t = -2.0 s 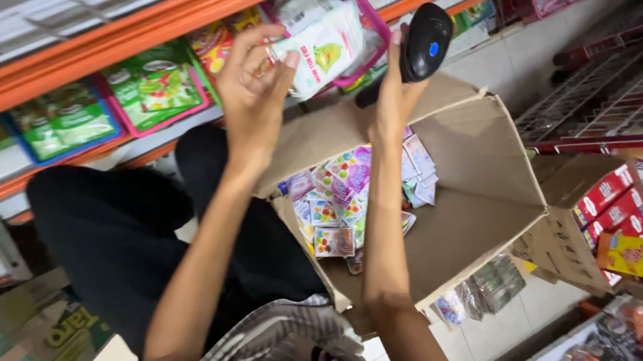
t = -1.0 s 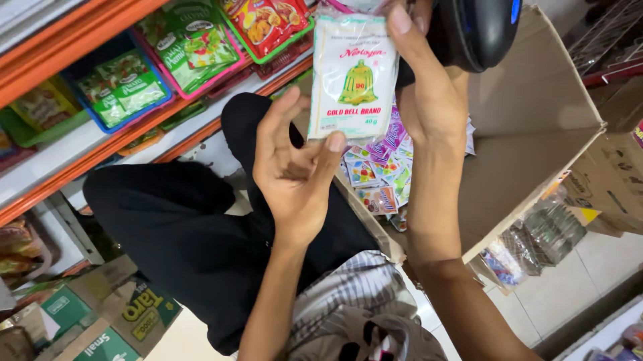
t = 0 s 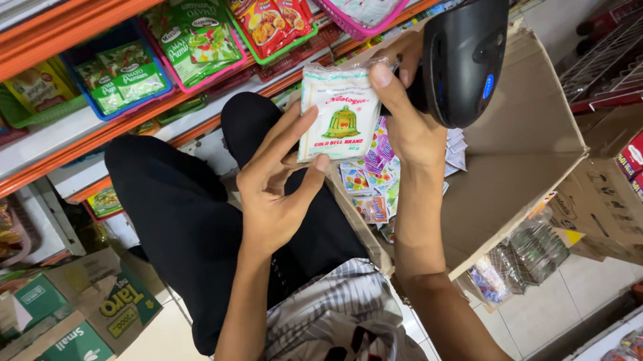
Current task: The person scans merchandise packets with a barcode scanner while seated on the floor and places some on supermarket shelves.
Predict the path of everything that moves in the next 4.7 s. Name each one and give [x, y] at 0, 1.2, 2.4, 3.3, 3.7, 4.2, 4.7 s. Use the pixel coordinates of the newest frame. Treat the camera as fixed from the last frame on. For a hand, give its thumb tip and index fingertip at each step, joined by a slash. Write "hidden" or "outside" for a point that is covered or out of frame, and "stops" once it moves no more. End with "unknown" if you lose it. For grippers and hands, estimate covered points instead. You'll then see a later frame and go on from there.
black barcode scanner: [460, 62] [466, 103] [426, 108] [448, 138] [452, 136] [424, 94] [394, 100]
white Gold Bell Brand packet: [340, 113] [325, 148] [276, 164] [287, 180] [283, 179] [306, 163] [304, 162]
left hand: [325, 163]/[311, 115] [309, 165]/[279, 107] [257, 136]/[257, 137] [281, 171]/[231, 133] [299, 187]/[254, 126] [307, 189]/[260, 118] [304, 184]/[240, 114]
right hand: [372, 72]/[403, 83] [366, 97]/[407, 110] [325, 118]/[369, 114] [329, 141]/[388, 133] [335, 146]/[394, 133] [341, 131]/[377, 123] [338, 146]/[362, 121]

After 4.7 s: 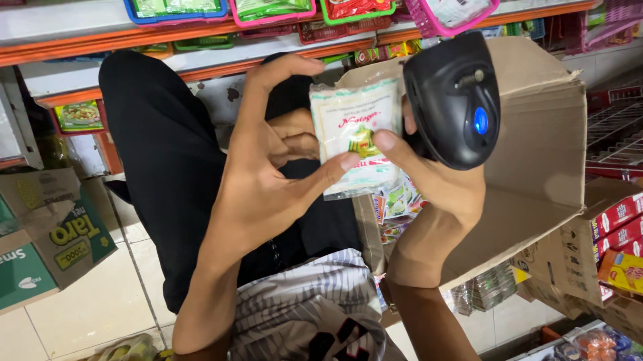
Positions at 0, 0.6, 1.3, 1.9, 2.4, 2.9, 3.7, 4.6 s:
black barcode scanner: [452, 100] [471, 90] [469, 92] [462, 92] [449, 63] outside outside [579, 56]
white Gold Bell Brand packet: [359, 137] [362, 126] [363, 124] [363, 122] [358, 92] outside outside outside
left hand: [352, 161]/[310, 72] [345, 154]/[308, 76] [341, 145]/[309, 64] [327, 149]/[315, 77] [325, 112]/[305, 54] [406, 80]/[408, 46] outside [413, 171]/[421, 159]
right hand: [380, 135]/[413, 114] [381, 120]/[422, 97] [381, 122]/[428, 83] [379, 120]/[421, 91] [376, 103]/[410, 79] outside outside [534, 51]/[542, 53]

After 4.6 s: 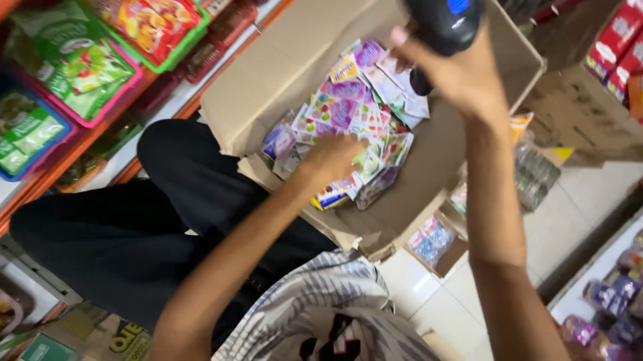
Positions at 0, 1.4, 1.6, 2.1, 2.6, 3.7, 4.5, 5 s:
black barcode scanner: [444, 24] [427, 163] [400, 177] [286, 183] [187, 207] [134, 221] [196, 217] [310, 205]
purple Nutrijell packet: hidden hidden [347, 172] [227, 222] [13, 206] outside [103, 228] [252, 251]
left hand: [355, 167]/[358, 151] [327, 150]/[334, 140] [328, 172]/[329, 159] [231, 254]/[189, 197] [55, 240]/[7, 202] [59, 210]/outside [82, 224]/[85, 204] [208, 254]/[209, 245]
right hand: [394, 36]/[406, 33] [398, 162]/[411, 167] [367, 189]/[381, 178] [243, 207]/[267, 203] [160, 230]/[169, 226] [111, 250]/[120, 247] [169, 242]/[167, 225] [269, 236]/[285, 225]

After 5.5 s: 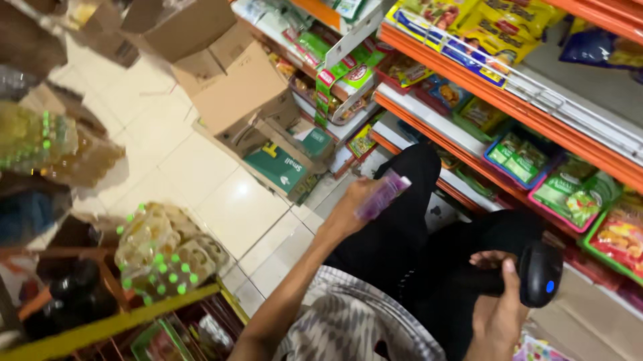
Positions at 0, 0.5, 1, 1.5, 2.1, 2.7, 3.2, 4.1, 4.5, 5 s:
black barcode scanner: [537, 275] [510, 270] [584, 298] [616, 262] outside outside outside outside outside outside
purple Nutrijell packet: [382, 196] [378, 202] [429, 202] [463, 214] outside hidden hidden hidden hidden hidden
left hand: [388, 197]/[389, 187] [399, 208]/[397, 200] [443, 209]/[439, 190] [467, 201]/[476, 197] outside unknown
right hand: [510, 261]/[494, 255] [492, 264]/[482, 258] [554, 298]/[545, 294] [540, 260]/[577, 243] [635, 122]/outside outside outside outside outside outside

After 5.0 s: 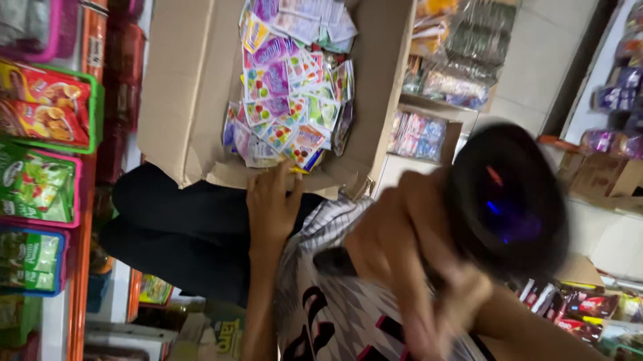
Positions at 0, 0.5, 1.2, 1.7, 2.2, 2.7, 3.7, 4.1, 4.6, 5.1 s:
black barcode scanner: [502, 201] [400, 130] [388, 145] [406, 151] [414, 159] [406, 161] [504, 168] [508, 146] [546, 131] [506, 94]
purple Nutrijell packet: hidden hidden [332, 164] [295, 127] [272, 125] [281, 126] [434, 166] [443, 138] [429, 147] [418, 104]
left hand: [299, 176]/[289, 161] [275, 126]/[277, 120] [331, 148]/[335, 124] [283, 126]/[278, 121] [274, 129]/[267, 124] [279, 122]/[270, 116] [413, 162]/[410, 130] [436, 189]/[387, 105] [399, 170]/[395, 118] [393, 149]/[360, 89]
right hand: [444, 295]/[448, 274] [354, 171]/[380, 156] [363, 179]/[368, 158] [375, 169]/[381, 162] [386, 174]/[390, 166] [379, 177]/[384, 169] [448, 187]/[466, 162] [453, 151]/[459, 152] [484, 136]/[501, 112] [445, 113]/[464, 102]

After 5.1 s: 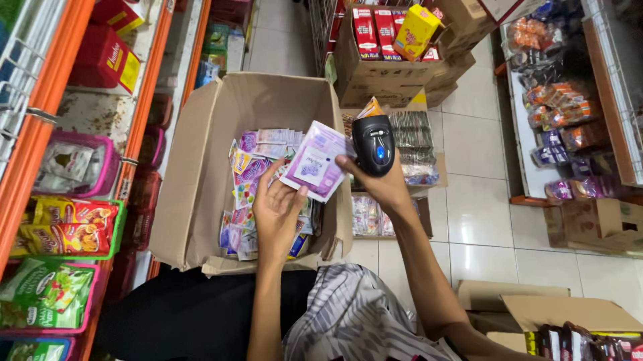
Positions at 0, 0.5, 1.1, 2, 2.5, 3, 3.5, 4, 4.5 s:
black barcode scanner: [373, 144] [367, 174] [392, 189] [390, 177] [214, 164] hidden hidden hidden hidden
purple Nutrijell packet: [318, 160] [335, 204] [386, 143] [342, 188] [142, 239] hidden hidden hidden hidden
left hand: [307, 191]/[277, 158] [330, 213]/[324, 190] [356, 149]/[370, 126] [333, 190]/[328, 165] [85, 257]/[17, 258] unknown
right hand: [339, 164]/[353, 157] [345, 190]/[350, 170] [363, 202]/[379, 208] [363, 184]/[386, 168] [195, 219]/[200, 184] unknown

